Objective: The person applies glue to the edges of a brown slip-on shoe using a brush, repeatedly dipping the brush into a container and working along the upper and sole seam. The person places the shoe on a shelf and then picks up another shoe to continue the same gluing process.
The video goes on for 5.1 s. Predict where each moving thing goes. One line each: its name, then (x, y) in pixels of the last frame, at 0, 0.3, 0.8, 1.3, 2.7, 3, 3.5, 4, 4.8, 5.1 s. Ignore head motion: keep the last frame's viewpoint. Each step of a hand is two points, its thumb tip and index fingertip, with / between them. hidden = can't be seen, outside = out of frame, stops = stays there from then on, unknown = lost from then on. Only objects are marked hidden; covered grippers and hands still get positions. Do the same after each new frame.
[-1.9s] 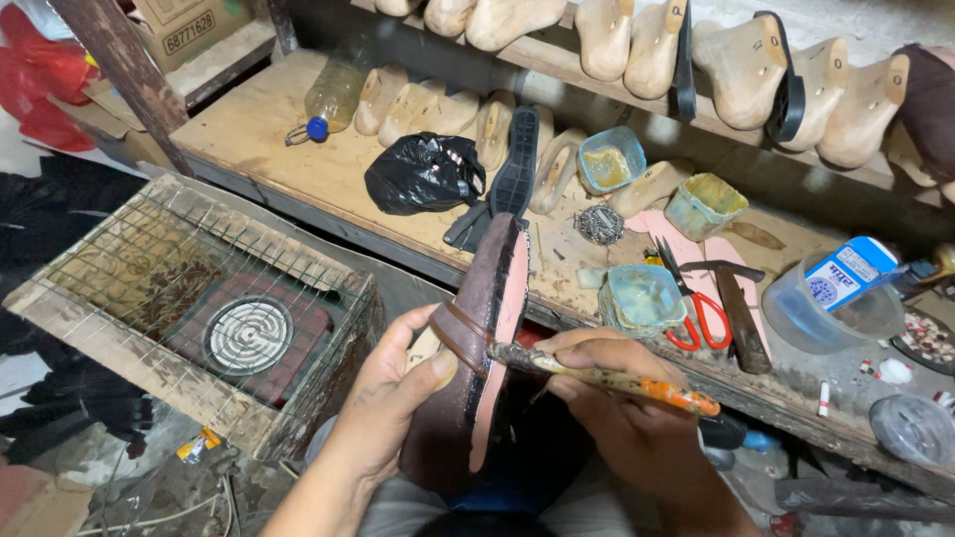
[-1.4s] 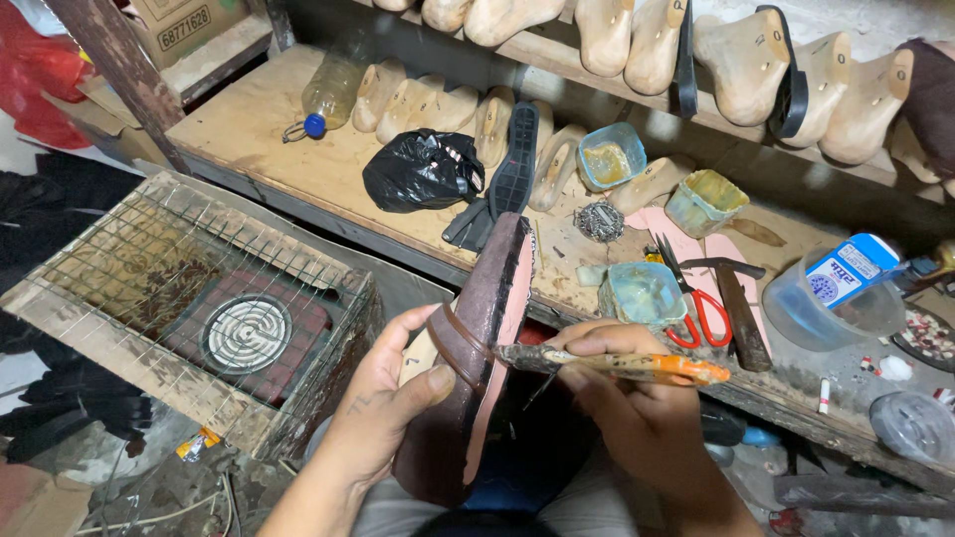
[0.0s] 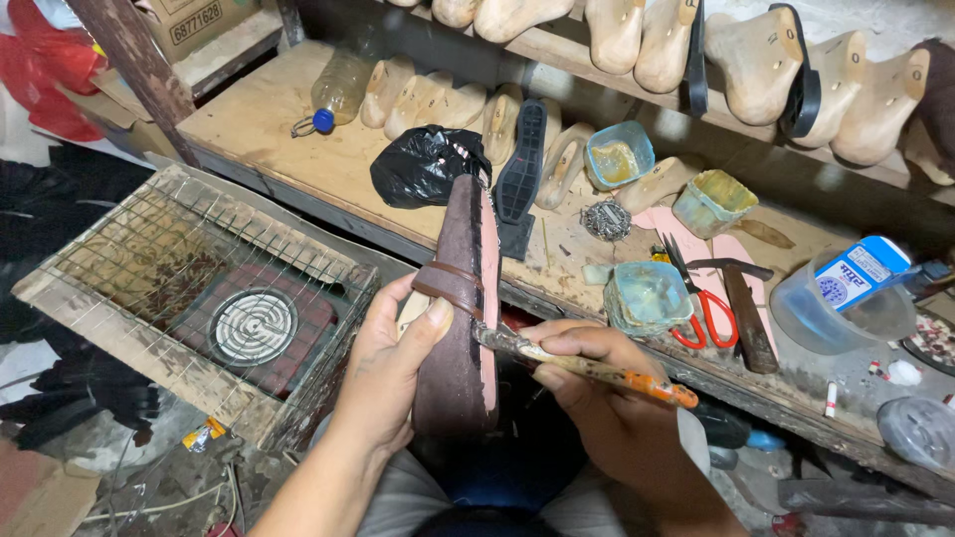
brown slip-on shoe: (455, 306) (450, 302) (460, 309) (454, 309) (354, 448) (341, 445) (340, 431) (460, 314) (498, 293) (495, 294)
glue brush with orange-tipped handle: (586, 367) (593, 397) (592, 372) (584, 388) (671, 274) (668, 277) (740, 273) (681, 311) (638, 377) (627, 395)
left hand: (440, 308)/(436, 275) (434, 297)/(433, 272) (446, 306)/(441, 277) (438, 301)/(436, 280) (314, 419)/(354, 415) (295, 420)/(324, 408) (328, 455)/(315, 411) (455, 386)/(424, 313) (498, 364)/(468, 310) (498, 378)/(472, 313)
right hand: (552, 375)/(552, 350) (553, 405)/(555, 378) (553, 379)/(560, 352) (545, 396)/(548, 368) (649, 284)/(664, 272) (645, 293)/(654, 286) (721, 275)/(721, 275) (678, 313)/(664, 303) (586, 379)/(600, 349) (572, 395)/(591, 363)

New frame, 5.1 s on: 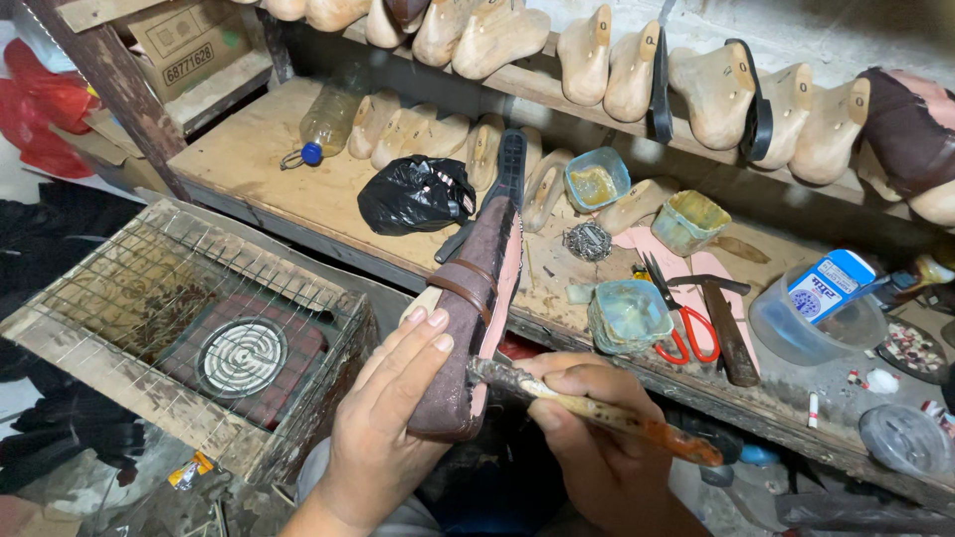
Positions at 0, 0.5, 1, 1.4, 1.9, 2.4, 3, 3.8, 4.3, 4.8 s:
brown slip-on shoe: (469, 318) (471, 323) (462, 323) (454, 329) (458, 340) (453, 359) (443, 384) (462, 405) stops
glue brush with orange-tipped handle: (594, 410) (597, 403) (586, 423) (583, 439) (577, 416) (579, 428) (576, 409) (576, 395) (571, 404) (571, 404)
left hand: (474, 398)/(445, 337) (474, 398)/(451, 339) (470, 397)/(444, 331) (463, 405)/(435, 329) (462, 403)/(439, 331) (456, 418)/(436, 334) (465, 440)/(437, 346) (439, 422)/(429, 339) stops
right hand: (544, 412)/(559, 380) (553, 403)/(567, 376) (537, 423)/(547, 392) (535, 439)/(542, 414) (531, 418)/(540, 389) (533, 429)/(544, 403) (532, 412)/(541, 384) (540, 398)/(546, 370) (528, 407)/(531, 381) (528, 404)/(534, 379)

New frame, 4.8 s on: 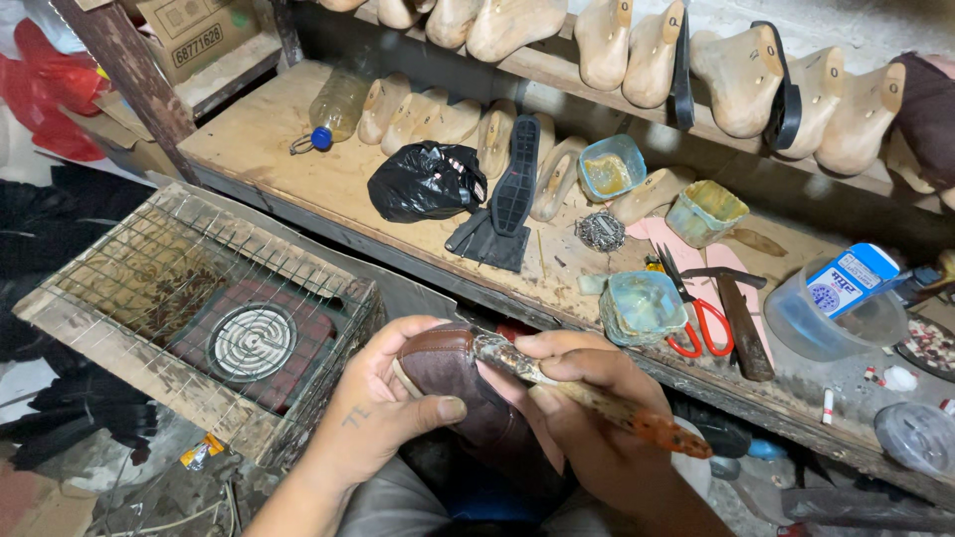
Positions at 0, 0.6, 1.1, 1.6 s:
glue brush with orange-tipped handle: (591, 397) (579, 405) (585, 364) (580, 355)
left hand: (459, 407)/(450, 325) (452, 398)/(450, 329) (429, 333)/(426, 288) (444, 338)/(436, 295)
right hand: (546, 396)/(553, 370) (530, 406)/(539, 384) (543, 365)/(550, 332) (536, 353)/(546, 324)

